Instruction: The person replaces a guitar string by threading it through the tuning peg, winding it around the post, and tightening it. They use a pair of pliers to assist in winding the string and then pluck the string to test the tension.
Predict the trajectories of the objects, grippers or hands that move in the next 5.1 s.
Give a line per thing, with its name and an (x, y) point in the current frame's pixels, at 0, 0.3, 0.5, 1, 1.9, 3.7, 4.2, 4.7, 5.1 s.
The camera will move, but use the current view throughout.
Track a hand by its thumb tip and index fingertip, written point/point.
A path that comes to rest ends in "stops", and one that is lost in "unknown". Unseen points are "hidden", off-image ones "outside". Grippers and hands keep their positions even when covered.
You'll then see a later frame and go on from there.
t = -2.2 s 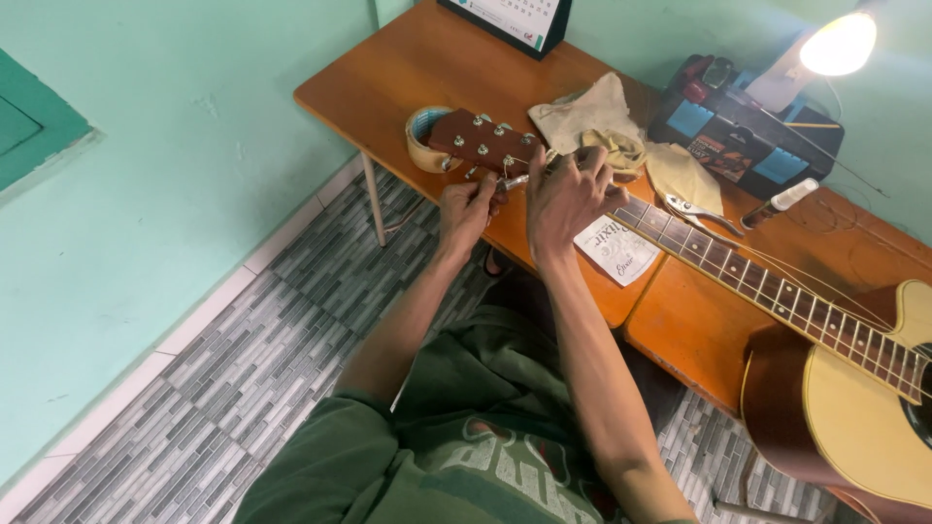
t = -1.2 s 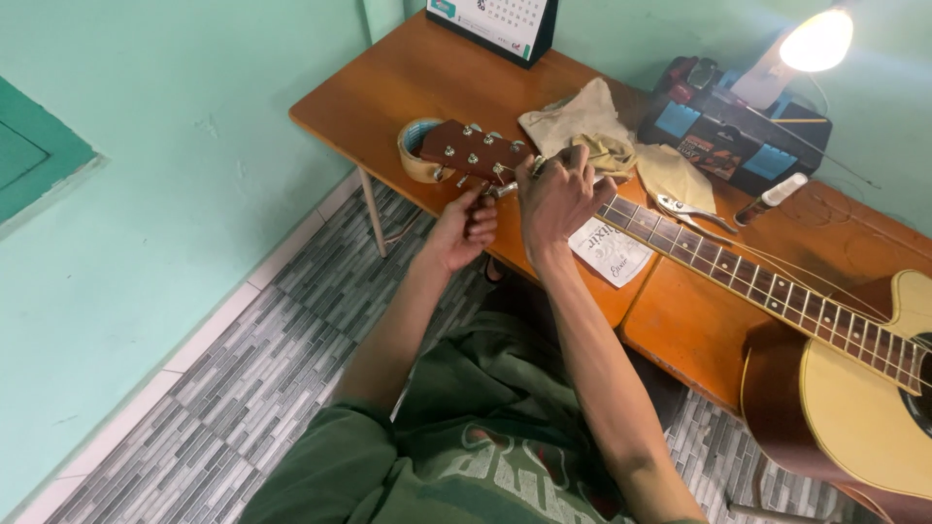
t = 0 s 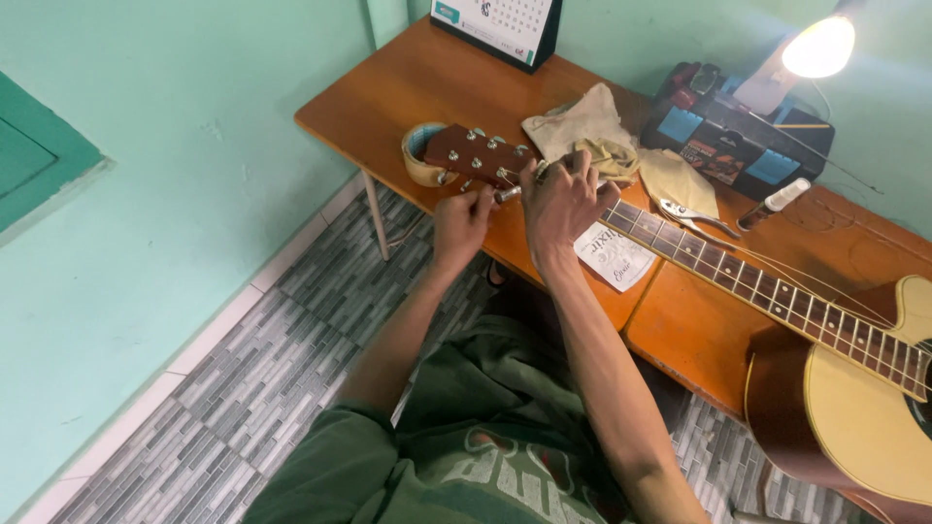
right hand: (531, 167)/(549, 178) (533, 167)/(550, 178) (528, 165)/(549, 178) (566, 169)/(569, 185) (523, 209)/(519, 173) (552, 200)/(532, 180) stops

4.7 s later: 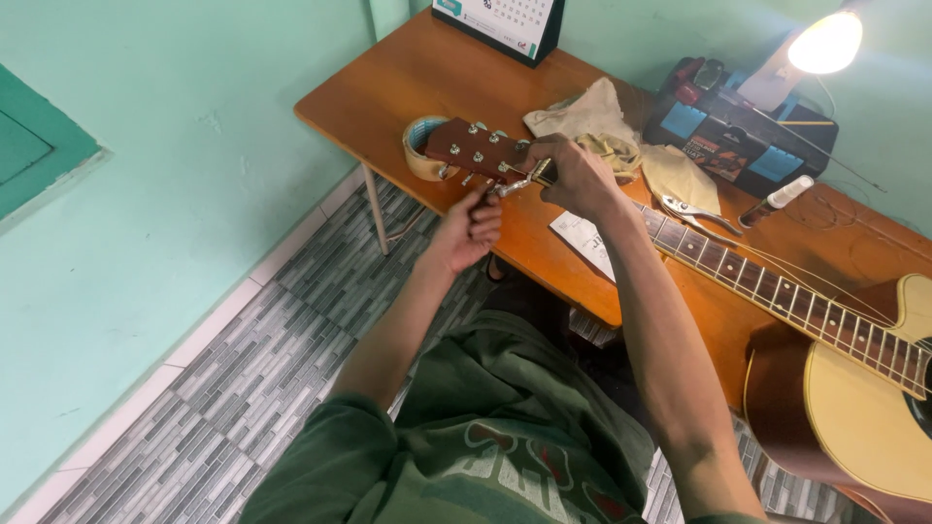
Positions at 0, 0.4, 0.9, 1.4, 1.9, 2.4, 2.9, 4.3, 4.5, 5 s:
right hand: (553, 195)/(532, 178) (552, 195)/(532, 177) (559, 221)/(577, 157) (647, 247)/(657, 239) (539, 203)/(528, 169) (553, 194)/(535, 180) (556, 190)/(531, 182) (599, 210)/(602, 206) (605, 214)/(607, 201) (549, 229)/(577, 162)

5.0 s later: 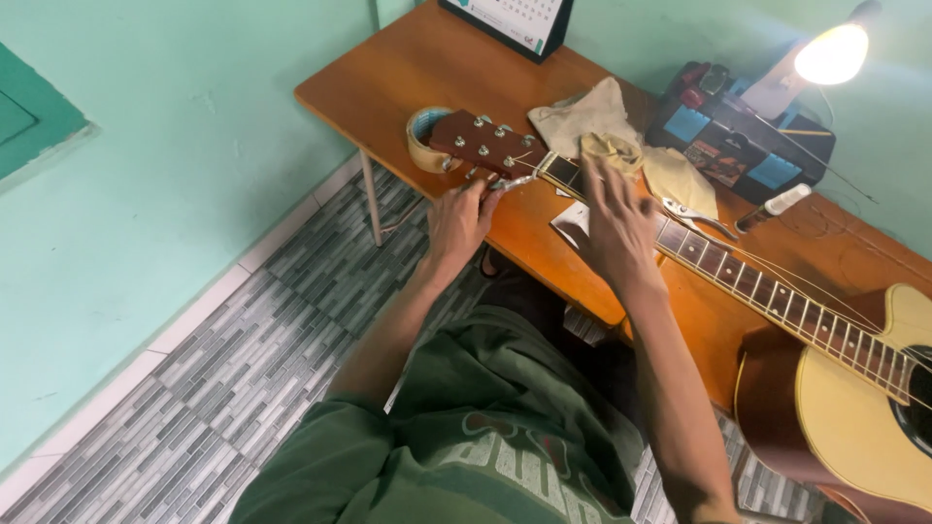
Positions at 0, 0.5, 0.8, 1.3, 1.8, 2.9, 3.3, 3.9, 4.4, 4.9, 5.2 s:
bronze guitar string: (763, 268) (763, 268) (763, 268) (763, 268) (763, 268) (763, 268) (763, 268) (763, 268) (763, 268) (761, 289) (769, 279)
left hand: (501, 193)/(487, 204) (505, 193)/(484, 208) (505, 193)/(483, 209) (504, 187)/(488, 185) (507, 187)/(485, 191) (485, 177)/(506, 195) (484, 179)/(509, 198) (497, 202)/(518, 228) (682, 297)/(708, 281) (708, 297)/(728, 272) (712, 290)/(739, 263)
right hand: (556, 227)/(587, 161) (785, 356)/(873, 363) (702, 316)/(757, 301) (516, 202)/(525, 164) (541, 183)/(530, 164) (572, 235)/(590, 199) (587, 216)/(605, 182) (605, 264)/(644, 212) outside outside outside

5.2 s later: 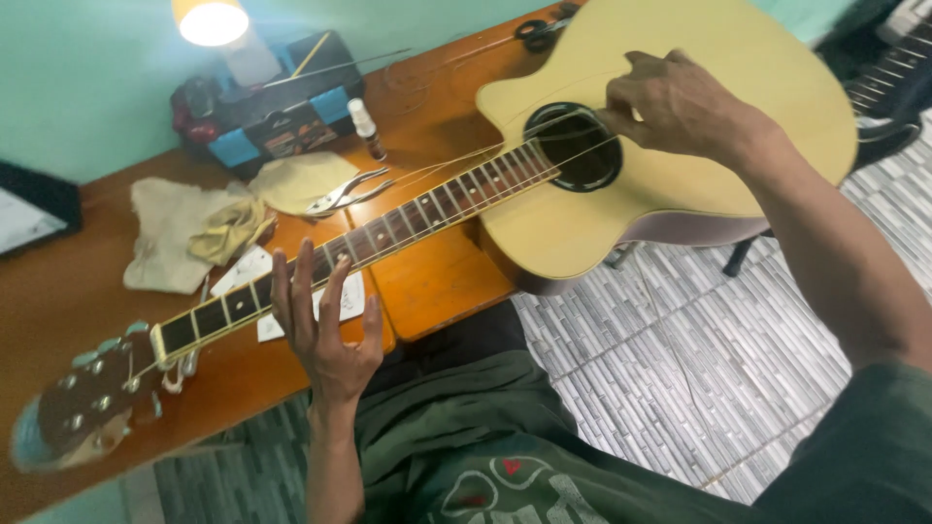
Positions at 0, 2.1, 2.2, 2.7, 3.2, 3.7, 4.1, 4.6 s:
bronze guitar string: (430, 170) (312, 301) (369, 280) (356, 273) (399, 225) (401, 239) (403, 249) (448, 276)
left hand: (370, 288)/(350, 260) outside outside outside (95, 426)/(122, 430) (65, 431)/(81, 419) (76, 429)/(71, 417) (95, 421)/(92, 407)
right hand: (596, 114)/(630, 121) (556, 120)/(531, 125) (512, 112)/(485, 107) (449, 291)/(413, 266) (175, 395)/(148, 363) (127, 375)/(126, 382) (135, 354)/(134, 362) (135, 362)/(134, 370)

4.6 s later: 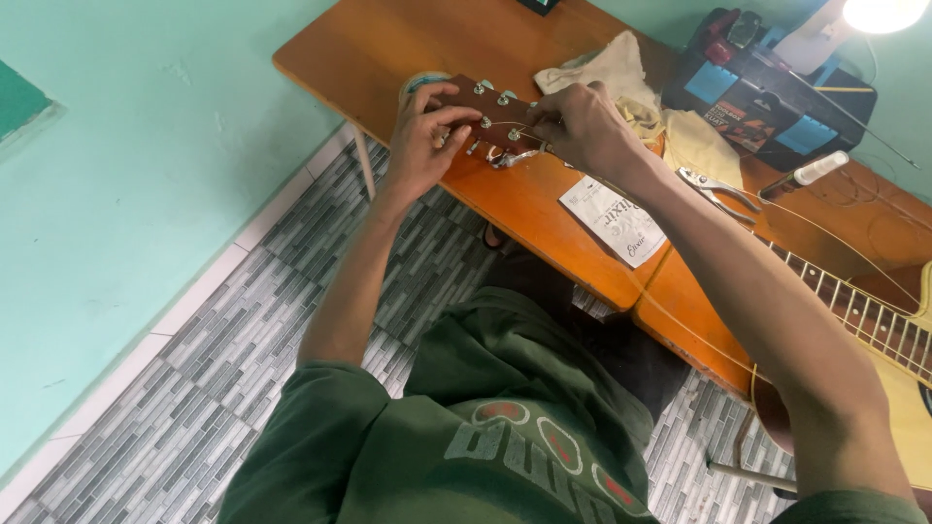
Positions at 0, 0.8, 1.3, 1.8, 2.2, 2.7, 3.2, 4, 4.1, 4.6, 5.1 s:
bronze guitar string: (677, 320) (676, 320) (692, 275) (715, 253) (736, 270) (749, 272) (748, 272) (746, 266) (744, 266) stops
left hand: (469, 127)/(478, 119) (469, 133)/(481, 116) (473, 123)/(471, 124) (471, 119)/(461, 123) (468, 118)/(461, 124) (465, 118)/(460, 120) (463, 122)/(460, 111) (461, 139)/(459, 130) (481, 152)/(463, 146) (465, 143)/(473, 165) (471, 140)/(465, 130)
right hand: (536, 129)/(527, 131) (535, 130)/(525, 126) (515, 124)/(507, 134) (586, 148)/(578, 147) (585, 147)/(581, 149) (580, 149)/(576, 145) stops

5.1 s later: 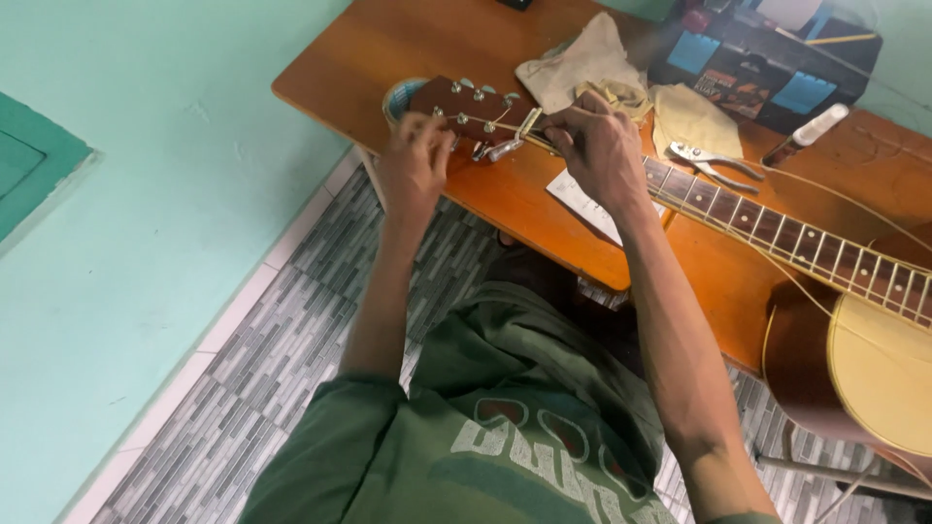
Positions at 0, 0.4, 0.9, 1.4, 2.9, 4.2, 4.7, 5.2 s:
left hand: (450, 138)/(445, 130) (453, 142)/(458, 160) (453, 135)/(451, 158) (458, 139)/(452, 141) (463, 149)/(444, 149) (446, 141)/(459, 154) (461, 146)/(454, 143) (456, 142)/(451, 159)
right hand: (550, 130)/(547, 125) (551, 130)/(547, 127) (551, 131)/(546, 127) (548, 127)/(545, 124) (545, 131)/(541, 125) (545, 134)/(539, 124) (545, 130)/(535, 122) (573, 129)/(514, 106)

